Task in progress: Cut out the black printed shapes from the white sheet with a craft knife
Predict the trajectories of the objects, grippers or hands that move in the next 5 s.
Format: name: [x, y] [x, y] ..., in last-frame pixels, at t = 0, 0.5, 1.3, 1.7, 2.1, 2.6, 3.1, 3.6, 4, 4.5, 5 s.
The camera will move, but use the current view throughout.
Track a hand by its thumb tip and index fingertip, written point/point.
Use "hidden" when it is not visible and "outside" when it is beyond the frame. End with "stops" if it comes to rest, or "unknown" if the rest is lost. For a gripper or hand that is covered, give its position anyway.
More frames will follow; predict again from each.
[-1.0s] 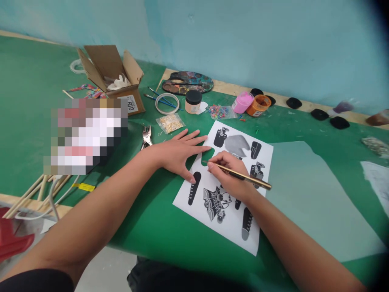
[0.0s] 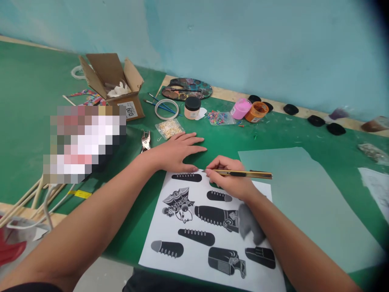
white sheet with black printed shapes: [213, 223] hidden hidden [212, 222] [212, 223] [215, 223] [218, 224] [231, 216] [225, 219] [218, 220] [220, 221]
yellow craft knife: [239, 174] [236, 178] [235, 179] [235, 179] [235, 184] [236, 187] [236, 191] [217, 182] [232, 202] stops
right hand: [206, 171]/[208, 173] [208, 175]/[209, 177] [208, 176]/[207, 178] [208, 176]/[206, 179] [208, 177]/[207, 180] [208, 178]/[208, 183] [211, 179]/[211, 185] stops

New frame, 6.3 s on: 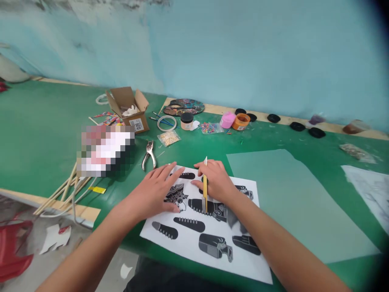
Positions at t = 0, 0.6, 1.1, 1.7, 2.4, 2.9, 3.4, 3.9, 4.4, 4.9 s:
white sheet with black printed shapes: [205, 214] [214, 219] [220, 213] [220, 192] [217, 193] [218, 178] [217, 177] [214, 176] [215, 176] [213, 179]
yellow craft knife: [205, 187] [202, 180] [218, 178] [231, 164] [232, 159] [238, 156] [237, 160] stops
left hand: [176, 204]/[183, 168] [178, 218]/[176, 200] [190, 202]/[174, 177] [205, 154]/[202, 134] [220, 160]/[218, 165] [230, 144]/[226, 154] [228, 146]/[225, 154] [228, 147]/[225, 155] [227, 147]/[224, 155] [224, 147]/[222, 153]
right hand: [193, 182]/[198, 178] [192, 183]/[202, 174] [212, 178]/[216, 173] [225, 162]/[232, 159] [225, 157]/[233, 155] [232, 150]/[241, 151] [230, 153]/[240, 154] stops

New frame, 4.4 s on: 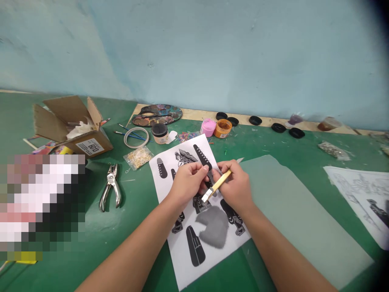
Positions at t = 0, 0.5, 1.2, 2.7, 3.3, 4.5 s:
white sheet with black printed shapes: [197, 207] [194, 212] [182, 212] [187, 228] [188, 228] [189, 225]
yellow craft knife: [219, 182] [222, 181] [220, 177] [243, 174] [237, 183] [235, 187]
right hand: [214, 172]/[223, 175] [213, 175]/[223, 175] [212, 187]/[218, 184] [217, 163]/[218, 166] [210, 174]/[209, 173] [208, 178]/[206, 178]

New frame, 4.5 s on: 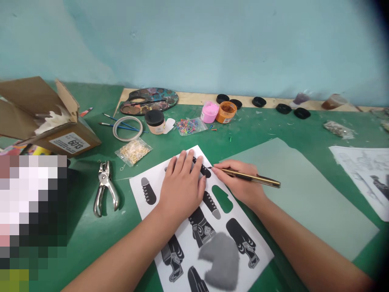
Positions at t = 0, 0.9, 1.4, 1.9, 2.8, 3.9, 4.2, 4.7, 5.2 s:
yellow craft knife: [246, 176] [246, 177] [244, 180] [244, 182] [246, 183] [247, 187] [247, 187] [248, 190] [247, 192]
right hand: [214, 169]/[213, 169] [214, 170]/[212, 170] [214, 171]/[211, 172] [215, 172]/[212, 174] [216, 173]/[213, 175] [217, 174]/[214, 178] [217, 175]/[214, 179] [217, 176]/[215, 180] [217, 176]/[218, 183]

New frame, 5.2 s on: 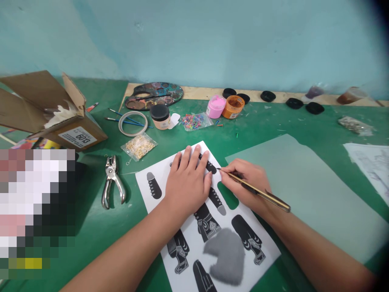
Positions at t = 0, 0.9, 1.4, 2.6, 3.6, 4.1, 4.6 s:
white sheet with black printed shapes: hidden [204, 217] [203, 216] [197, 223] [200, 229] [204, 220] [190, 225]
yellow craft knife: [255, 189] [252, 190] [268, 185] [235, 183] [242, 190] [256, 183] [236, 192]
right hand: [223, 172]/[224, 179] [222, 172]/[222, 176] [239, 160]/[229, 157] [219, 171]/[228, 168] [220, 176]/[234, 172] [228, 175]/[240, 165] [219, 181]/[230, 176]

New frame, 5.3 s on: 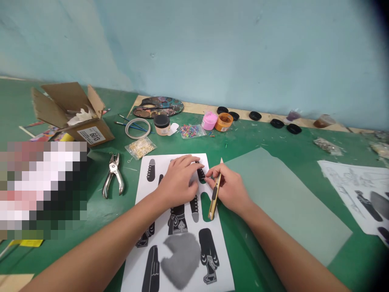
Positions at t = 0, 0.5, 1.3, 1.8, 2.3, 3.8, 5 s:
white sheet with black printed shapes: [178, 217] [178, 217] [178, 217] [178, 217] [178, 217] [170, 218] [158, 208]
yellow craft knife: [216, 191] [218, 189] [214, 192] [216, 191] [225, 187] [238, 174] [239, 181]
left hand: [193, 181]/[204, 168] [199, 176]/[201, 177] [199, 178]/[202, 178] [199, 178]/[203, 178] [194, 179]/[203, 179] [198, 190]/[203, 172] [201, 183]/[207, 170]
right hand: [208, 180]/[214, 179] [210, 176]/[217, 177] [213, 183]/[213, 184] [210, 180]/[216, 180] [214, 171]/[218, 169] [212, 177]/[213, 176] [211, 185]/[213, 186]

